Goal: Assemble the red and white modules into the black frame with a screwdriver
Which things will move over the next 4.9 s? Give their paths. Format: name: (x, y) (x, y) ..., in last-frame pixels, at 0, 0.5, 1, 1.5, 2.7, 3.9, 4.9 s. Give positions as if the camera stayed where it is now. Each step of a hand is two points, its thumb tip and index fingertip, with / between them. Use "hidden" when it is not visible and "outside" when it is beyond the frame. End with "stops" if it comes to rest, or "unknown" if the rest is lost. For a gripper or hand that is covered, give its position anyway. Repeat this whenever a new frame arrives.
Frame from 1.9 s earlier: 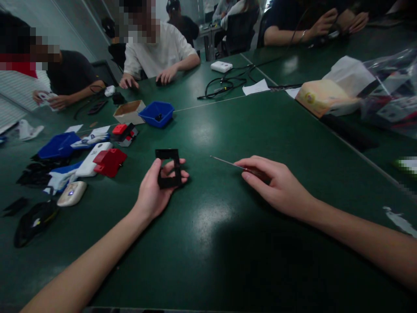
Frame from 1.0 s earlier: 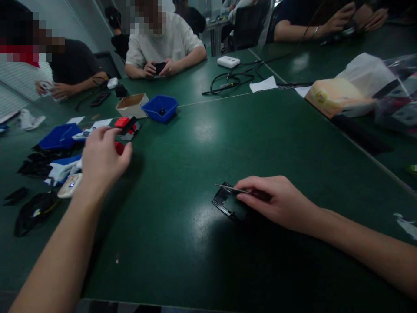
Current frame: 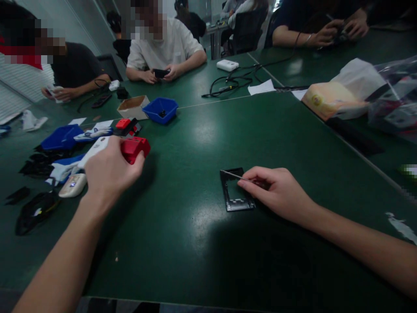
small screwdriver: (248, 180) (250, 178) (250, 177) (254, 177) (264, 166) (259, 171) (264, 176)
red module: (136, 150) (200, 185) (217, 188) stops
small black clip: hidden (125, 159) (125, 159) (125, 159) (186, 191) (186, 189) hidden
left hand: (142, 154)/(124, 144) (206, 212)/(203, 164) (224, 216)/(217, 173) (223, 214)/(219, 168) (191, 185)/(185, 184) (189, 186)/(188, 182) (215, 206)/(212, 170)
right hand: (240, 183)/(241, 189) (242, 180)/(244, 187) (243, 179)/(245, 187) (243, 178)/(245, 187) (251, 165)/(254, 178) (247, 171)/(246, 173) (248, 174)/(249, 177)

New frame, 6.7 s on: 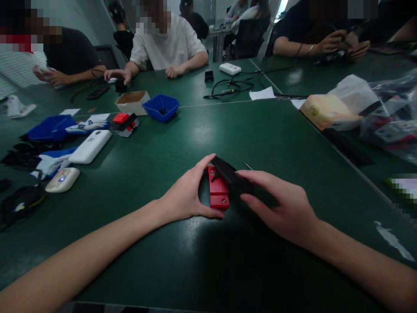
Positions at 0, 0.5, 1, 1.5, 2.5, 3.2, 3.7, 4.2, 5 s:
black plastic frame: (231, 177) (215, 188) (216, 190) (215, 191) (215, 186) (211, 176) (217, 177) (221, 179) (221, 194)
red module: (218, 188) (219, 184) (219, 185) (220, 185) (224, 191) (226, 176) (229, 186) (229, 188) (226, 192)
left hand: (223, 221)/(215, 154) (224, 222)/(219, 158) (224, 224)/(224, 170) (223, 218)/(223, 174) (222, 217)/(230, 183) (210, 190)/(211, 176) (219, 206)/(223, 174) (215, 204)/(225, 174) (216, 203)/(223, 169)
right hand: (246, 192)/(237, 177) (229, 209)/(216, 190) (235, 207)/(219, 186) (236, 207)/(224, 177) (235, 209)/(237, 162) (240, 195)/(237, 158) (240, 197)/(234, 193) (233, 203)/(226, 179) (240, 199)/(230, 180)

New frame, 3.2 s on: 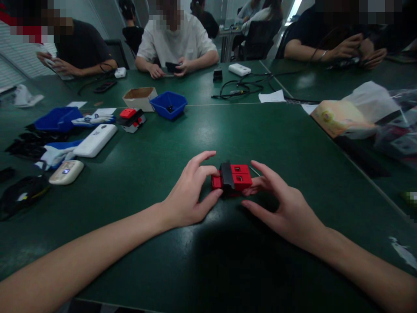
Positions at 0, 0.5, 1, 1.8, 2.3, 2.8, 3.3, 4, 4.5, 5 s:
black plastic frame: (227, 177) (231, 179) (234, 181) (234, 197) (234, 177) (236, 176) (238, 175) (237, 176) (241, 192) (236, 176)
red module: (233, 177) (236, 188) (236, 191) (232, 195) (234, 185) (234, 189) (236, 189) (237, 191) (241, 203) (236, 190)
left hand: (217, 192)/(219, 177) (225, 208)/(231, 176) (221, 206)/(234, 176) (222, 206)/(232, 171) (223, 199)/(228, 167) (230, 205)/(222, 185) (226, 202)/(224, 182) (227, 206)/(222, 186) (225, 212)/(223, 190) (227, 204)/(222, 185)
right hand: (247, 198)/(248, 160) (248, 201)/(242, 196) (240, 206)/(234, 181) (247, 203)/(238, 183) (248, 198)/(241, 185) (243, 202)/(247, 197) (243, 202)/(249, 196) (245, 205)/(248, 199) (255, 210)/(247, 195) (244, 203)/(245, 190)

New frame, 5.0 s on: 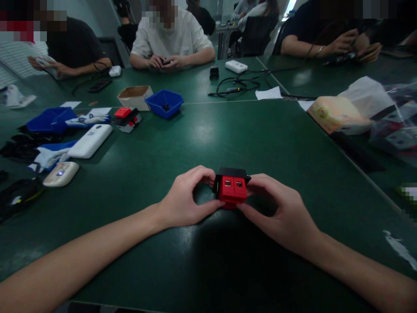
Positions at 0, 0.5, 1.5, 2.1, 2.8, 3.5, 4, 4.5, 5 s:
black plastic frame: (233, 174) (234, 179) (240, 197) (235, 216) (246, 225) (238, 212) (233, 200) (227, 198) (217, 205)
red module: (233, 189) (234, 190) (228, 198) (229, 203) (239, 208) (235, 203) (235, 201) (228, 201) (222, 196)
left hand: (223, 203)/(218, 183) (220, 207)/(217, 186) (216, 202)/(237, 182) (220, 197)/(235, 191) (228, 249)/(247, 190) (229, 243)/(238, 197) (231, 236)/(233, 199) (224, 227)/(231, 183) (223, 218)/(230, 173)
right hand: (241, 201)/(241, 188) (246, 206)/(247, 193) (242, 213)/(238, 196) (227, 223)/(224, 189) (231, 239)/(256, 220) (237, 221)/(248, 213) (234, 210)/(228, 195) (239, 223)/(228, 194) (224, 222)/(228, 189)

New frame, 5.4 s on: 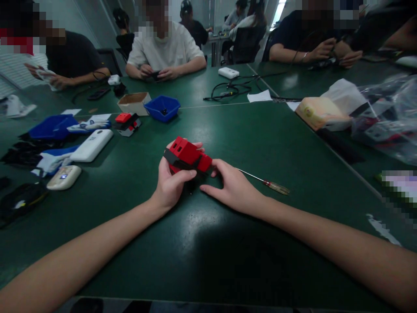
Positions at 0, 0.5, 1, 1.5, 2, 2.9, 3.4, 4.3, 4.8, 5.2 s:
black plastic frame: (180, 163) (176, 148) (180, 155) (185, 160) (193, 165) (193, 170) (191, 168) (195, 168) stops
red module: (188, 156) (184, 148) (193, 154) (198, 161) (206, 168) (204, 175) stops
small black clip: (190, 186) (190, 186) (221, 171) (218, 170) (218, 162) (210, 172) (207, 174) (206, 180) stops
left hand: (197, 171)/(189, 144) (172, 138)/(188, 138) (181, 142)/(197, 145) (196, 161)/(204, 158) (202, 165)/(210, 163) (208, 170)/(207, 164) (209, 169)/(204, 160) (222, 189)/(205, 161) (222, 188)/(205, 160) (220, 185)/(201, 157)
right hand: (202, 187)/(203, 168) (188, 198)/(190, 178) (214, 183)/(215, 163) (221, 172)/(218, 171) (227, 172)/(217, 169) (225, 177)/(211, 174) (224, 182)/(208, 173) (222, 186)/(209, 180) stops

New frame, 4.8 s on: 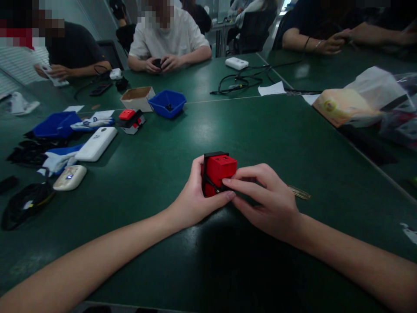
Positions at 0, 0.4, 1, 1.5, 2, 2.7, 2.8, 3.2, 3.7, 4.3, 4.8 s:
black plastic frame: (207, 169) (205, 168) (205, 169) (205, 168) (206, 168) (232, 191) (232, 193) (233, 195) (233, 197) (210, 173) (208, 175)
red module: (220, 174) (218, 175) (218, 174) (219, 174) (218, 177) (219, 180) (220, 182) (221, 184) stops
small black clip: (222, 188) (223, 186) (223, 184) (223, 183) (223, 177) (223, 176) (223, 178) (224, 181) (224, 182) (224, 183) (223, 185)
left hand: (238, 194)/(217, 161) (235, 189)/(212, 157) (235, 188)/(213, 159) (232, 188)/(216, 162) (224, 174)/(220, 164) (218, 172)/(237, 182) (218, 175)/(241, 186) (219, 175)/(243, 187) (220, 176)/(244, 190) (232, 187)/(228, 170) (231, 190)/(224, 172)
right hand: (236, 190)/(221, 184) (234, 190)/(223, 184) (233, 189)/(226, 183) (233, 189)/(226, 183) (234, 182)/(229, 181) (233, 183)/(233, 186) (234, 186)/(236, 191) (235, 188)/(236, 192) (237, 188)/(236, 192) (233, 191)/(230, 189) (232, 195)/(231, 193)

